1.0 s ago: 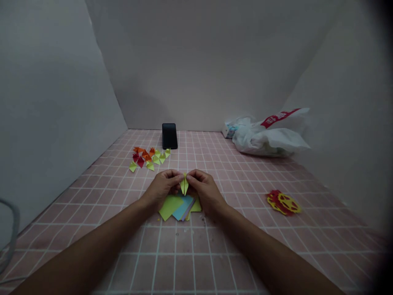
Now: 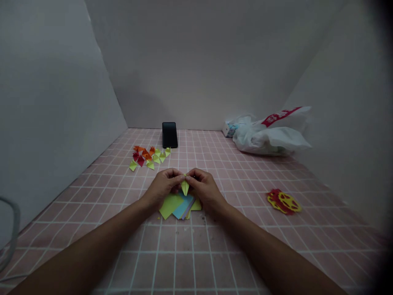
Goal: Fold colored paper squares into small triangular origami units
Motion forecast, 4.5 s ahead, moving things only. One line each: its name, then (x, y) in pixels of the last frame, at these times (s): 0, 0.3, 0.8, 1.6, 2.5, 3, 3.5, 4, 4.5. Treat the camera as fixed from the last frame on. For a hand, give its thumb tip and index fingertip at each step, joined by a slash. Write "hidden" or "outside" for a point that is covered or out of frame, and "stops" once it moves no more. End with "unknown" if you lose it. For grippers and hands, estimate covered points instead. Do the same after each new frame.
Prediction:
folded yellow-green origami paper: (185, 187) (185, 188) (184, 187) (180, 176) (184, 175) (184, 176) (187, 176) (185, 173) (186, 177)
left hand: (187, 177)/(182, 179) (187, 176)/(183, 180) (185, 174)/(183, 179) (177, 170)/(176, 172) (184, 173)/(181, 175) (184, 174)/(177, 171) (188, 177)/(186, 170) (187, 177)/(183, 173) (186, 174)/(184, 177)
right hand: (184, 177)/(188, 181) (183, 177)/(186, 182) (183, 178)/(185, 182) (178, 180)/(183, 190) (190, 174)/(191, 181) (189, 176)/(190, 182) (191, 170)/(193, 177) (190, 171)/(193, 173) (187, 175)/(190, 175)

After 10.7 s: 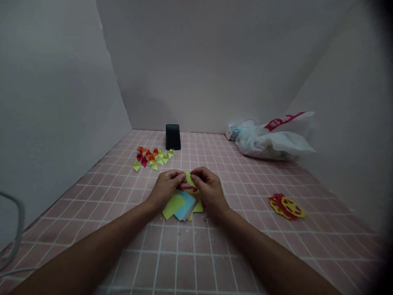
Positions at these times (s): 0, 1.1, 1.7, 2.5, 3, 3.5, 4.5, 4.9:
left hand: (187, 175)/(188, 179) (187, 176)/(187, 182) (189, 175)/(188, 179) (183, 172)/(181, 175) (180, 169)/(179, 173) (185, 171)/(180, 178) (189, 175)/(188, 181) (187, 174)/(187, 179)
right hand: (192, 176)/(191, 176) (189, 180)/(192, 183) (189, 178)/(193, 183) (186, 178)/(188, 185) (181, 183)/(185, 192) (184, 182)/(189, 189) (193, 173)/(195, 180) (187, 178)/(191, 182)

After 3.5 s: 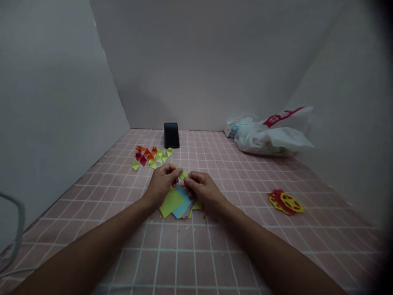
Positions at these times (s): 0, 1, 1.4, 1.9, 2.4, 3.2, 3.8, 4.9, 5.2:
folded yellow-green origami paper: (183, 175) (187, 177) (187, 173) (187, 173) (190, 179) (191, 174) (190, 172) (185, 170) (184, 169)
left hand: (183, 169)/(179, 176) (188, 173)/(187, 179) (186, 172)/(186, 177) (188, 174)/(185, 180) (193, 176)/(188, 182) (193, 176)/(186, 181) (189, 173)/(184, 180) (182, 167)/(181, 163) (185, 170)/(183, 176)
right hand: (183, 180)/(188, 187) (192, 171)/(194, 178) (185, 176)/(190, 180) (186, 176)/(190, 183) (194, 167)/(196, 178) (194, 166)/(195, 176) (194, 166)/(196, 176) (190, 170)/(193, 178) (189, 171)/(190, 177)

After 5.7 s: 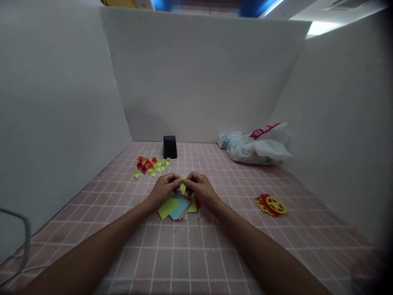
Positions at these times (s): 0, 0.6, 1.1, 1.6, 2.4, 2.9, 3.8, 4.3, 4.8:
left hand: (184, 180)/(182, 183) (183, 180)/(183, 185) (184, 180)/(183, 187) (186, 185)/(186, 191) (182, 181)/(182, 185) (180, 181)/(180, 183) (179, 182)/(182, 182) (180, 183)/(183, 183) (177, 181)/(181, 180)

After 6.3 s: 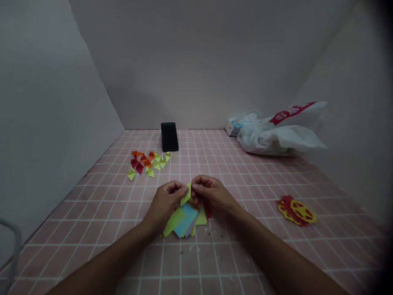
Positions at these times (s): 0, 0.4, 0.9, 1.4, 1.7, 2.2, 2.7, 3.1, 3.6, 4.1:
folded yellow-green origami paper: (186, 195) (186, 196) (186, 198) (187, 199) (189, 201) (190, 191) (188, 190) (185, 186) (183, 184) (187, 192)
left hand: (191, 187)/(188, 194) (191, 188)/(189, 195) (190, 189)/(188, 196) (191, 190)/(189, 197) (195, 193)/(192, 199) (192, 191)/(185, 198) (189, 185)/(181, 194) (185, 181)/(175, 189) (187, 183)/(182, 190) (189, 188)/(184, 195)

